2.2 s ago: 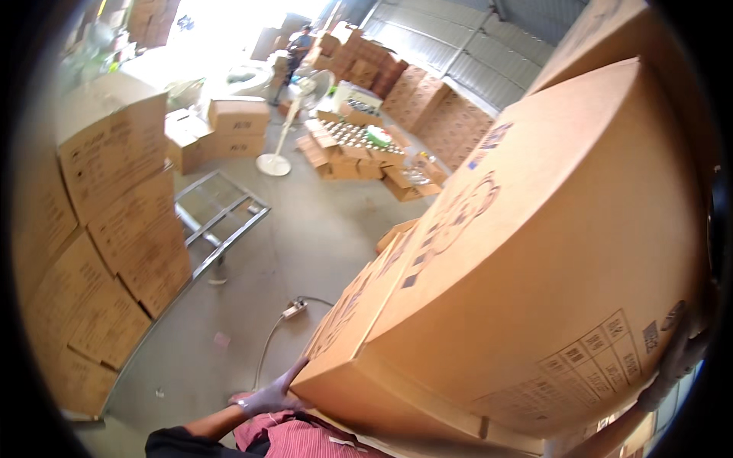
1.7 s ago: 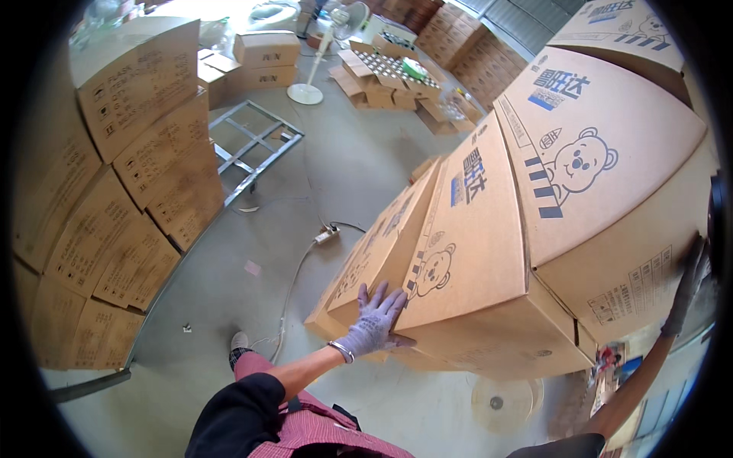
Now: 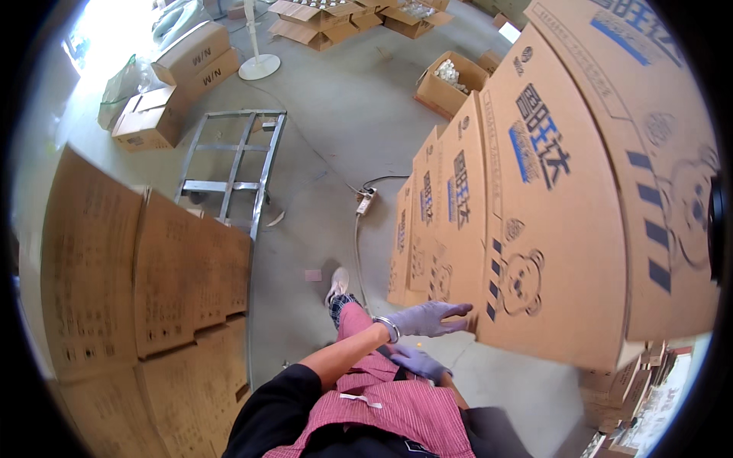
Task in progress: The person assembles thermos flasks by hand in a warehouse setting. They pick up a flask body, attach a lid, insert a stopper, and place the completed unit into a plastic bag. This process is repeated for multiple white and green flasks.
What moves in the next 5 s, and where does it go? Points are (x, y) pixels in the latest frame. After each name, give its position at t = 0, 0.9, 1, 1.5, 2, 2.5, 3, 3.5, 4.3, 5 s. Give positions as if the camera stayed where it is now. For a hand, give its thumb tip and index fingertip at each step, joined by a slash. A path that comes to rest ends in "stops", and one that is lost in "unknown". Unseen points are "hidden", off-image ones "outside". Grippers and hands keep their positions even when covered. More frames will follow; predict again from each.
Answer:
left hand: (463, 325)/(468, 300) (289, 131)/(285, 136) (303, 95)/(299, 99) (313, 69)/(312, 73) (365, 35)/(360, 40) (421, 10)/(420, 13) (424, 21)/(421, 24) outside outside outside
right hand: (399, 361)/(396, 347) (389, 189)/(386, 197) (386, 160)/(383, 165) (406, 97)/(405, 104) (433, 53)/(430, 58) (457, 56)/(456, 60) (485, 19)/(484, 21) (488, 25)/(489, 28) outside outside

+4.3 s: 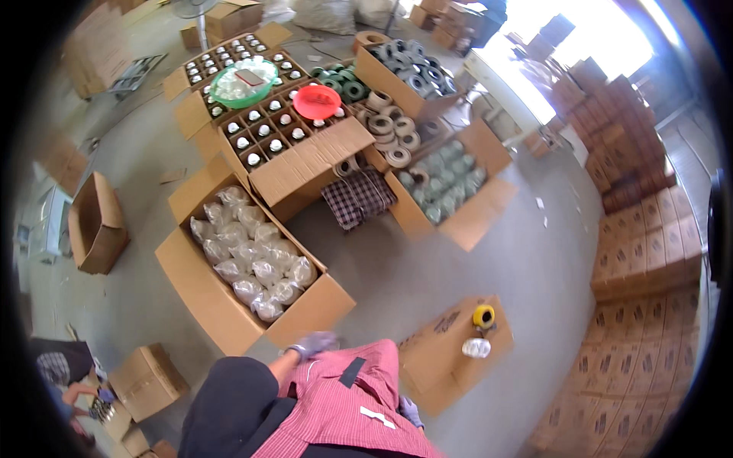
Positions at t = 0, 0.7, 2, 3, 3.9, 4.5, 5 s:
beige round thermos base: hidden hidden (340, 181) hidden (428, 157) hidden hidden
beige round thermos base: hidden (427, 166) (427, 124) hidden (420, 123) (420, 123) hidden
stool with plaid cushion: (359, 197) (359, 197) (359, 197) (359, 197) (359, 197) (359, 197) (355, 225)
left hand: (333, 339)/(333, 337) (330, 300)/(330, 308) (316, 202)/(310, 204) (308, 213)/(303, 211) (411, 141)/(409, 139) (363, 192)/(354, 190) (339, 220)/(327, 215)
right hand: (398, 400)/(396, 402) (434, 237)/(431, 242) (439, 139)/(435, 142) (338, 174)/(344, 171) (434, 141)/(436, 140) (420, 156)/(417, 147) (364, 209)/(374, 196)

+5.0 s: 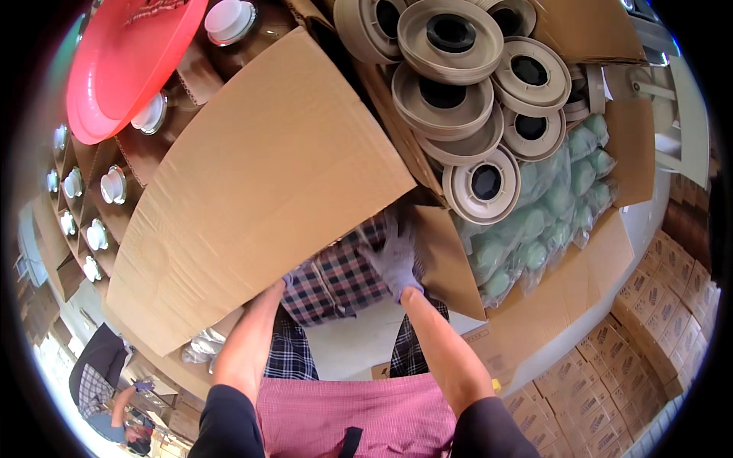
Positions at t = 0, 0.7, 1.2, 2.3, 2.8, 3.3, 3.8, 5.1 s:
left hand: (313, 253)/(293, 228) (238, 248)/(230, 229) (221, 227)/(217, 216) (159, 228)/(166, 224) (188, 272)/(189, 262) (239, 315)/(228, 314) (246, 315)/(242, 315) (232, 352)/(216, 352)
right hand: (362, 248)/(391, 212) (331, 178)/(344, 160) (308, 176)/(324, 169) (261, 176)/(252, 144) (192, 184)/(212, 167) (176, 177)/(150, 156) (177, 156)/(151, 138) (241, 329)/(228, 324)

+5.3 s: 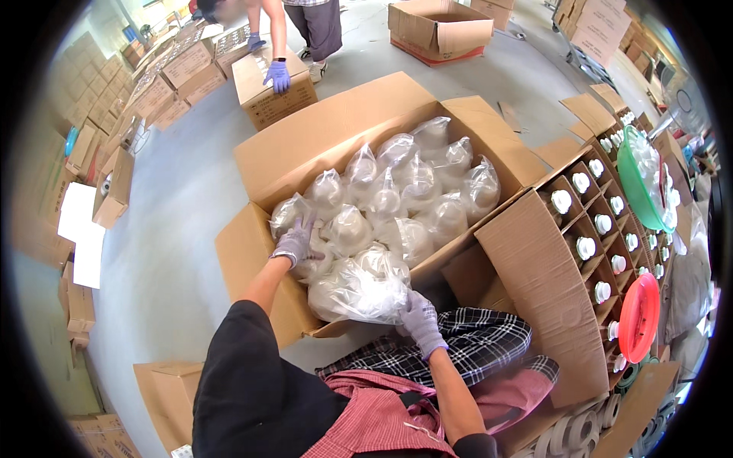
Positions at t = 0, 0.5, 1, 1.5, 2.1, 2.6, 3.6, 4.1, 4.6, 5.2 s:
white thermos flask body with handle: hidden hidden (316, 259) (316, 259) (316, 259) (306, 254) (372, 249) (535, 427) (563, 318) (556, 414)
white thermos cup lid: hidden hidden (313, 254) (313, 254) (313, 254) (302, 250) (278, 329) (446, 413) (603, 431) (645, 320)
bunch of clear plastic bags: (361, 289) (361, 291) (443, 251) (474, 250) (463, 242) (522, 282) (543, 380) stops
left hand: (319, 255)/(314, 211) (326, 235)/(326, 235) (353, 221)/(346, 206) (333, 193)/(332, 195) (409, 235)/(411, 227) (352, 257)/(350, 256) (374, 277)/(378, 264) (506, 410)/(523, 388) (526, 261)/(533, 233) (558, 353)/(543, 365)
right hand: (401, 306)/(402, 293) (393, 306)/(397, 285) (496, 290)/(501, 275) (518, 306)/(534, 287) (496, 299)/(509, 280) (547, 336)/(557, 325) (540, 407)/(571, 399) (528, 414)/(541, 388) (566, 418)/(609, 426) (579, 288)/(593, 275)

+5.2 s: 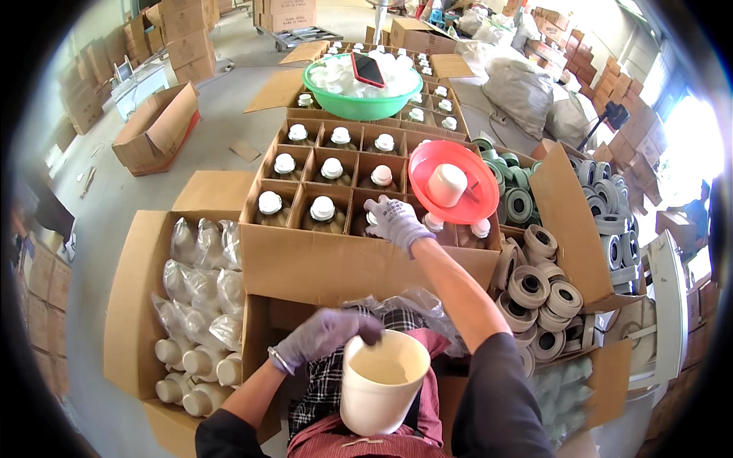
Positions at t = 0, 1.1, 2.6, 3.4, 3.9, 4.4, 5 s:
white thermos flask body with handle: (381, 384) (360, 409) (309, 382) (394, 395) (383, 401) stops
silver glass thermos liner: (371, 224) (355, 340) (342, 361) (392, 364) (385, 376) (385, 376) hidden
beige round thermos base: hidden hidden hidden (515, 311) (459, 284) (406, 281) (389, 354)
left hand: (354, 323)/(374, 329) (362, 357)/(348, 296) (312, 383)/(294, 352) (390, 373)/(394, 352) (452, 339)/(445, 262) (407, 328)/(406, 279) (369, 392)/(390, 353)
right hand: (370, 228)/(373, 206) (418, 395)/(425, 368) (330, 405)/(346, 338) (493, 327)/(498, 324) (480, 303)/(474, 295) (405, 305)/(418, 263) (422, 330)/(407, 320)

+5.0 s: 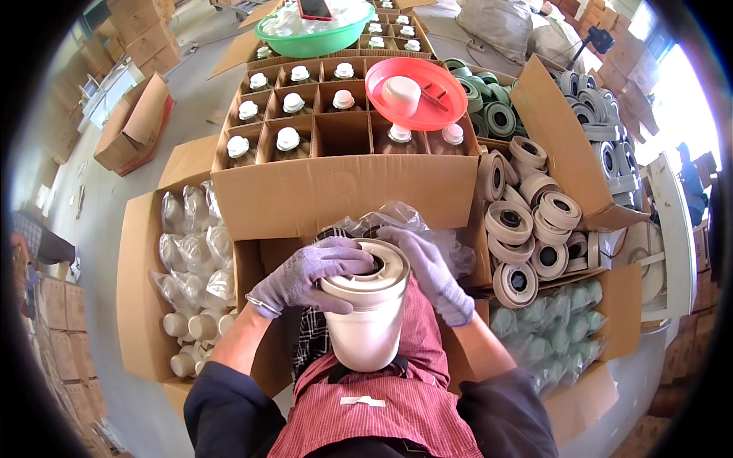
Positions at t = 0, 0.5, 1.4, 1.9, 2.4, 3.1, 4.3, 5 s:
white thermos flask body with handle: (365, 321) (363, 327) (399, 346) (405, 328) (401, 302) (397, 298) (276, 207) (302, 135)
white thermos cup lid: (401, 95) (401, 95) (401, 95) (401, 95) (401, 95) (401, 95) (399, 97) (377, 235)
beige round thermos base: (366, 270) (365, 282) (456, 330) (470, 316) (476, 302) (464, 281) (263, 140) (255, 62)
left hand: (349, 314)/(365, 268) (353, 280)/(360, 250) (362, 320)/(370, 317) (372, 300)/(373, 288) (379, 330)/(390, 310) (356, 284)/(365, 269) (255, 238)/(262, 218) (342, 205)/(316, 180)
right hand: (400, 242)/(384, 234) (395, 279)/(376, 259) (472, 343)/(459, 306) (483, 307)/(478, 268) (475, 242)/(437, 258) (457, 243)/(431, 234) (399, 112)/(383, 82) (425, 211)/(353, 223)

